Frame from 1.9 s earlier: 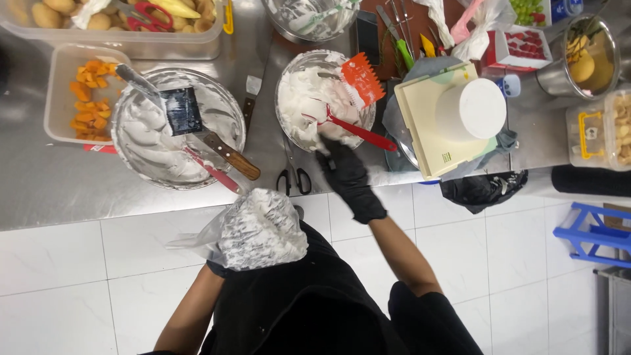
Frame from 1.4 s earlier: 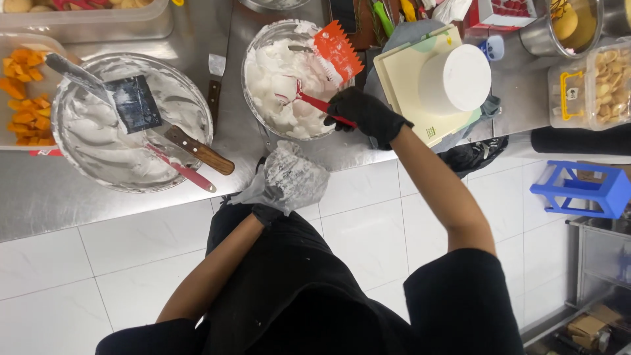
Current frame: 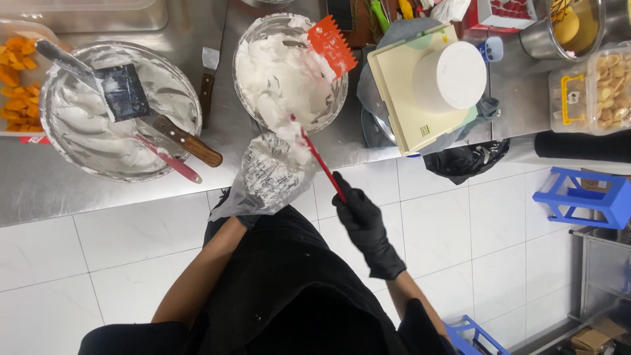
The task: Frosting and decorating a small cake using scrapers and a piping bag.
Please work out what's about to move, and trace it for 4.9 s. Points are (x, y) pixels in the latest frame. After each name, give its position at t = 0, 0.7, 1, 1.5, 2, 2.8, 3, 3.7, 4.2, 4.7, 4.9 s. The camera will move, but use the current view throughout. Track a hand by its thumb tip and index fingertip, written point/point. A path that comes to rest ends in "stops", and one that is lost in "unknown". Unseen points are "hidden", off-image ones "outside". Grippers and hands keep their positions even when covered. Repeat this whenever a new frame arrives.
red spatula: (315, 156) (331, 238) (388, 212) (325, 237) (352, 153) (316, 153) (317, 155) (324, 211) (384, 232) (357, 190) (357, 190)
clear piping bag of white cream: (271, 176) (277, 194) (277, 190) (281, 212) (270, 187) (276, 181) (275, 178) (279, 180) (253, 188) (275, 207) (290, 227)
left hand: (243, 165)/(267, 158) (266, 179)/(276, 171) (256, 183)/(279, 170) (260, 178)/(275, 168) (260, 167)/(277, 162) (257, 155)/(284, 151) (256, 153)/(282, 150) (268, 178)/(287, 177) (268, 211)/(285, 207) (259, 218)/(274, 213) (287, 217)/(301, 214)
right hand: (338, 204)/(338, 176) (381, 280)/(361, 246) (425, 259)/(422, 224) (372, 258)/(350, 232) (384, 180)/(374, 161) (338, 162)/(328, 159) (339, 161)/(326, 160) (361, 256)/(350, 223) (417, 252)/(407, 219) (335, 214)/(324, 192) (345, 225)/(333, 211)

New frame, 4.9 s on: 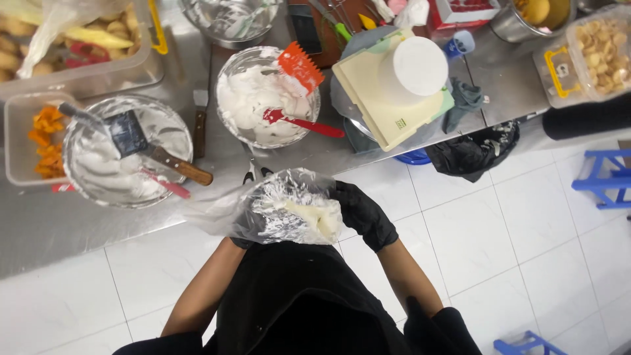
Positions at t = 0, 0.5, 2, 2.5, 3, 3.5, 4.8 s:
clear piping bag of white cream: (288, 207) (283, 191) (327, 142) (359, 192) (397, 162) (370, 107) (408, 169)
clear piping bag with metal nozzle: (47, 35) (47, 35) (47, 35) (47, 35) (47, 35) (47, 35) (83, 53)
left hand: (286, 201)/(300, 198) (270, 182)/(283, 186) (305, 150)/(310, 140) (371, 214)/(374, 187) (371, 181)/(378, 156) (369, 154)/(375, 88) (7, 27)/(12, 16)
right hand: (335, 193)/(324, 185) (320, 195)/(322, 188) (380, 194)/(391, 166) (379, 201)/(371, 189) (393, 157)/(370, 149) (376, 84)/(369, 82) (463, 127)/(442, 124)

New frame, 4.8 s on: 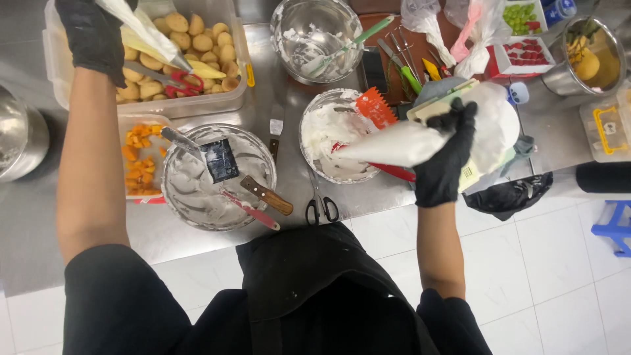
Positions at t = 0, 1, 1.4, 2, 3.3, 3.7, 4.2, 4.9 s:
clear piping bag of white cream: (414, 144) (229, 35) (229, 35) (229, 35) (379, 157) (375, 254) (361, 255) (436, 266)
clear piping bag with metal nozzle: (143, 30) (287, 127) (274, 175) (89, 156) (266, 176) (342, 238) (361, 250) (445, 284)
nearly empty cream-smeared piping bag: (138, 26) (297, 131) (352, 137) outside (156, 45) (156, 45) hidden hidden
left hand: outside (269, 153)/(261, 125) (272, 195)/(268, 182) (133, 232)/(116, 221) (189, 193)/(180, 151) (313, 247)/(351, 200) outside/(448, 348) (423, 199)/(440, 213)
right hand: (471, 106)/(451, 103) (317, 143)/(308, 90) (386, 87)/(384, 68) outside (389, 190)/(388, 158) (380, 279)/(387, 268) (402, 296)/(404, 286) (472, 317)/(463, 307)

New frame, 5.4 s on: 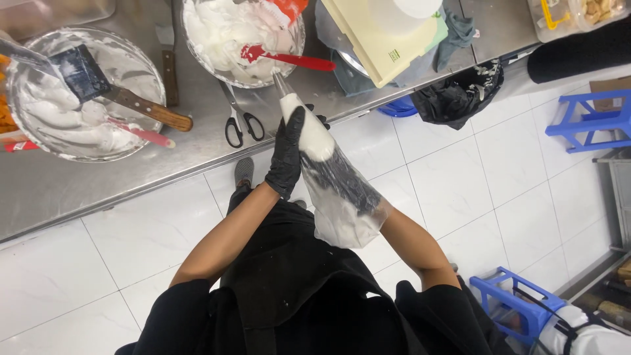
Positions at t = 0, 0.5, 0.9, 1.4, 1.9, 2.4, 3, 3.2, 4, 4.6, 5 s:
clear piping bag of white cream: (320, 148) (313, 129) (326, 140) (351, 134) (411, 178) (388, 159) outside outside (517, 128) (536, 58) (533, 40)
clear piping bag with metal nozzle: (328, 168) (326, 148) (345, 160) (397, 154) (437, 184) (399, 163) outside outside (547, 126) (552, 53) (548, 36)
small white cake on square board: (389, 25) (389, 25) (389, 25) (389, 25) (389, 25) (389, 25) (389, 25) (389, 25) (389, 25) (389, 25) (400, 14)
left hand: (298, 113)/(310, 110) (317, 114)/(317, 117) (326, 124)/(333, 127) (318, 103)/(354, 108) (369, 211)/(337, 154) (366, 149)/(391, 107) (103, 127)/(77, 95) (79, 141)/(66, 122) (508, 148)/(499, 126) (313, 91)/(327, 85) (331, 89)/(346, 85)
right hand: (382, 204)/(374, 199) (362, 161)/(350, 161) (360, 151)/(344, 153) (509, 159)/(498, 133) (422, 172)/(420, 155) (385, 97)/(383, 83) outside outside (582, 111)/(579, 69) (588, 36)/(568, 40) (588, 24)/(581, 12)

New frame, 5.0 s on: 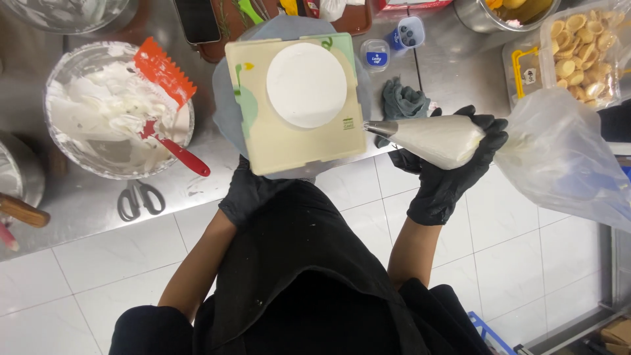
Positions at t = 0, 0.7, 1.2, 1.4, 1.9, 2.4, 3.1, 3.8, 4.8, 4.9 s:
clear piping bag of white cream: (449, 140) (405, 139) (396, 136) (395, 137) (392, 139) stops
clear piping bag with metal nozzle: (463, 141) (424, 139) (411, 135) (409, 135) (403, 137) (403, 142) (398, 140) stops
small white cake on square board: (300, 95) (302, 91) (300, 100) (298, 101) (298, 102) (295, 106) (288, 107) (286, 105) stops
turntable covered with grey cloth: (291, 101) (295, 103) (294, 109) (294, 109) (294, 112) (292, 114) (286, 117) stops
left hand: (246, 151)/(271, 142) (236, 144)/(265, 137) (282, 182)/(276, 164) (280, 180)/(275, 164) (275, 185)/(269, 170) (268, 184)/(268, 171) (240, 164)/(265, 157) (229, 165)/(265, 162) (226, 166)/(264, 162) (231, 168)/(263, 163)
right hand: (505, 138)/(499, 122) (490, 124)/(447, 136) (480, 117)/(433, 133) (478, 116)/(432, 133) (477, 115)/(432, 137) (489, 120)/(438, 145) (484, 117)/(437, 141) (488, 120)/(439, 143) (483, 122)/(442, 143) (482, 116)/(441, 137)

